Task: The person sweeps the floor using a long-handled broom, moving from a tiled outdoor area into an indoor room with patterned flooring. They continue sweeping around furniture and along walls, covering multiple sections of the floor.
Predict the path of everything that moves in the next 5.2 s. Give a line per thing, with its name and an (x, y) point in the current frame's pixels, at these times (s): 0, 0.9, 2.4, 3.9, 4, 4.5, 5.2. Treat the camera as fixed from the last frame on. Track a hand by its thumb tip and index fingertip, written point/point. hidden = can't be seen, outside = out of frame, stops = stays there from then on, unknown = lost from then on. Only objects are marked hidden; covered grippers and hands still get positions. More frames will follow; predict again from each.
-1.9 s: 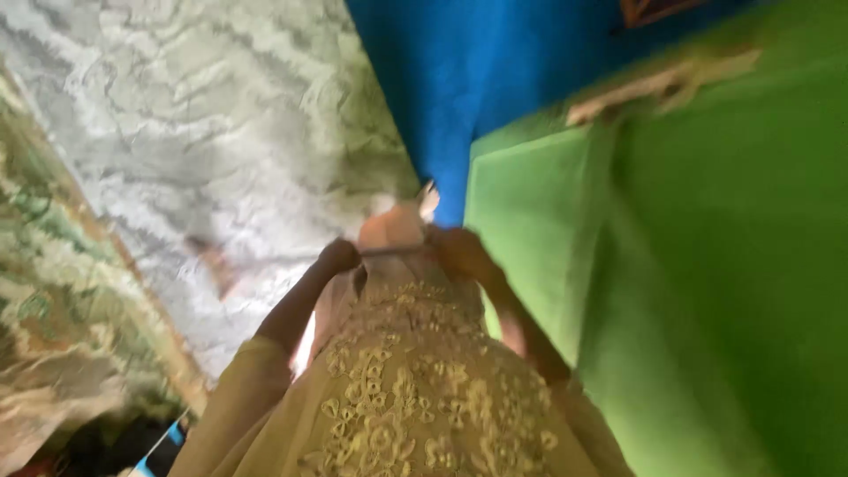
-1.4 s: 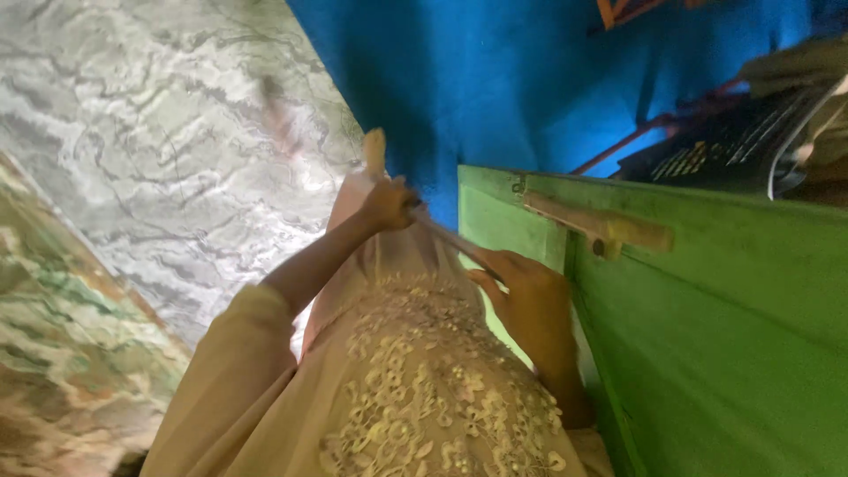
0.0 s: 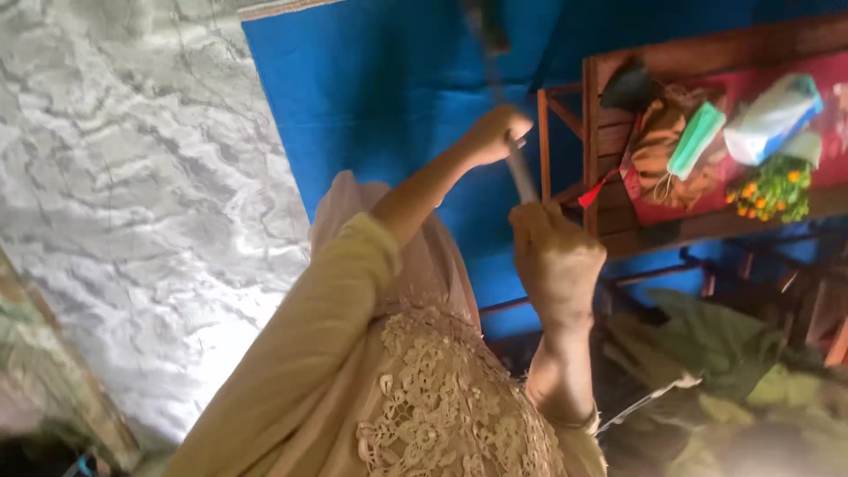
long-handled broom: (511, 143) outside outside outside outside outside outside
left hand: (521, 142)/(508, 141) (644, 9)/(634, 11) outside outside outside outside outside
right hand: (523, 214)/(525, 230) (736, 42)/(758, 24) outside outside outside outside unknown

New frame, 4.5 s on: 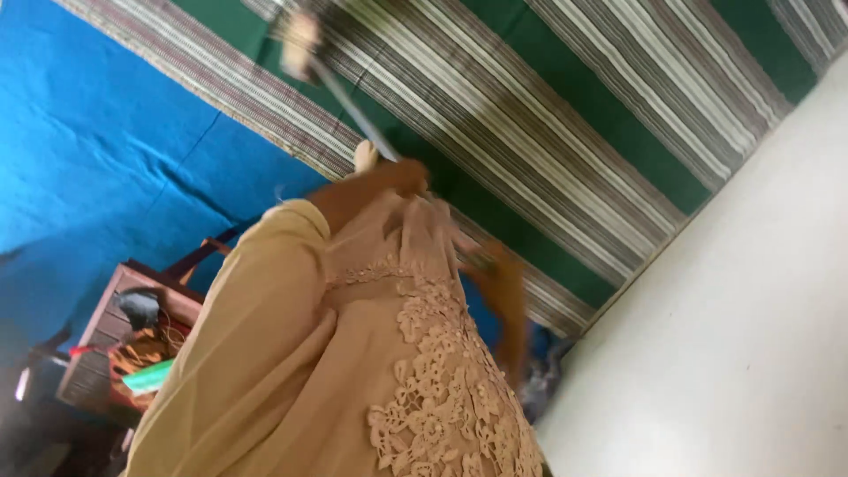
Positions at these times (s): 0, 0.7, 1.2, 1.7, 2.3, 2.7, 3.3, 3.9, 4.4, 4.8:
long-handled broom: (382, 148) (617, 157) outside (245, 136) (268, 233) outside (182, 237) outside outside outside
left hand: (419, 196)/(422, 192) (613, 162)/(620, 164) (322, 54)/(311, 49) (324, 96)/(325, 107) (315, 197)/(301, 196) (83, 146)/(97, 165) (247, 206)/(253, 208) outside outside outside
right hand: (467, 273)/(482, 249) (652, 252)/(683, 229) (354, 48)/(360, 24) outside (220, 215)/(220, 204) (71, 282)/(89, 238) (28, 219)/(45, 211) outside outside outside

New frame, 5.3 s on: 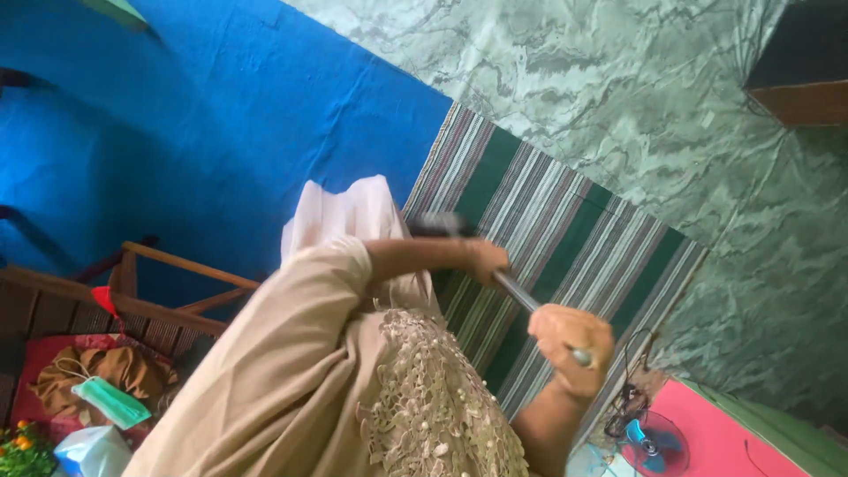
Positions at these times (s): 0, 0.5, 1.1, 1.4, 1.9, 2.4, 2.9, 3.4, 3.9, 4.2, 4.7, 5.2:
long-handled broom: (501, 277) (417, 122) (350, 219) (331, 147) (22, 205) outside (188, 100) (453, 0) (495, 257) (443, 153) (445, 89) (571, 278)
left hand: (499, 283)/(493, 283) (449, 163)/(456, 155) (378, 206)/(379, 192) (410, 138)/(409, 144) (173, 186)/(165, 185) (282, 43)/(269, 48) (286, 157)/(292, 149) (465, 54)/(459, 58) (478, 323)/(482, 327) (410, 221)/(411, 217) (405, 173)/(408, 165) (533, 288)/(531, 293)
right hand: (544, 344)/(555, 360) (521, 334)/(519, 344) (411, 285)/(421, 279) (361, 361)/(408, 341) (128, 220)/(161, 224) outside/(59, 148) (336, 26)/(347, 67) (444, 59)/(453, 98) (489, 404)/(518, 407) (428, 219)/(450, 224) (456, 240)/(454, 238) (593, 313)/(590, 326)

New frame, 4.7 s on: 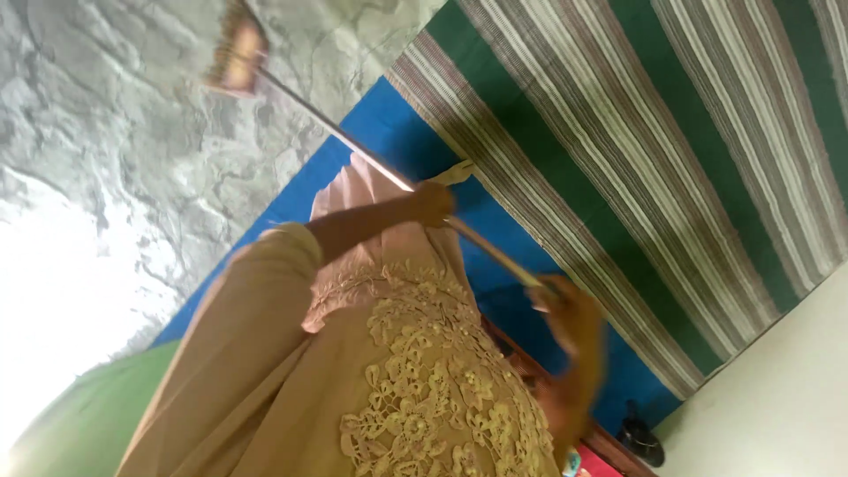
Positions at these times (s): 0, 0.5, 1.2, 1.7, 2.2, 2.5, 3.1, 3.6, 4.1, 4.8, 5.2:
long-handled broom: (398, 180) (651, 135) (608, 36) outside outside outside outside outside outside outside outside
left hand: (451, 223)/(444, 213) (631, 153)/(635, 152) (585, 115)/(586, 109) outside outside outside outside outside outside outside outside
right hand: (543, 290)/(539, 276) (703, 203)/(716, 200) (773, 133)/(771, 134) outside outside outside outside outside outside outside outside

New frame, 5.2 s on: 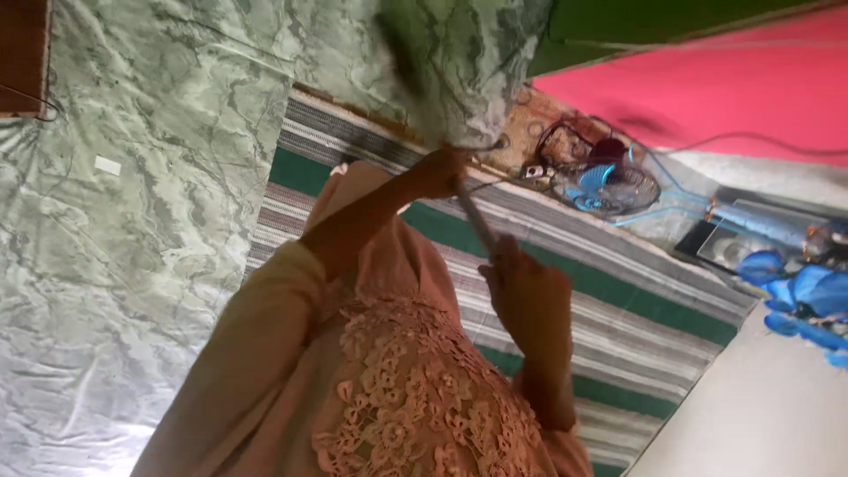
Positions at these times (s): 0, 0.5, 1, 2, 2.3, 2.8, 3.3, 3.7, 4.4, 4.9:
long-handled broom: (450, 162) (514, 67) outside outside outside outside outside outside outside outside
left hand: (467, 189)/(458, 184) (551, 125)/(563, 106) (457, 6)/(430, 20) outside outside outside outside outside outside outside
right hand: (483, 268)/(506, 257) (653, 191)/(683, 162) outside outside outside outside outside outside unknown

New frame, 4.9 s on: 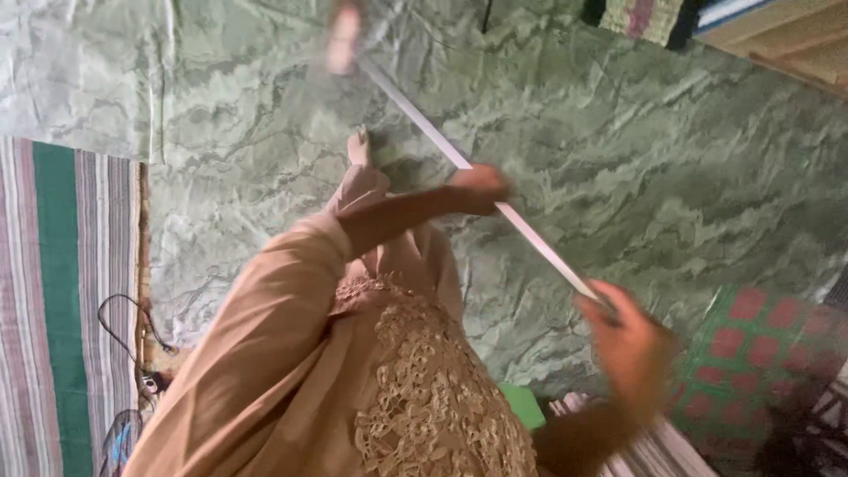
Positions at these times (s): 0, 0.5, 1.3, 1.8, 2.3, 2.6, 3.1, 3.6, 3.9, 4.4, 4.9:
long-handled broom: (464, 166) (400, 95) outside outside outside outside (180, 59) (488, 203) (334, 242) (180, 231) (371, 417)
left hand: (494, 203)/(489, 198) (450, 137)/(448, 136) outside (366, 1)/(365, 5) outside outside/(378, 8) (286, 74)/(285, 77) (529, 238)/(523, 232) (400, 256)/(397, 252) (260, 264)/(261, 252) (390, 416)/(388, 414)
right hand: (581, 299)/(589, 282) (460, 164)/(469, 147) outside outside unknown

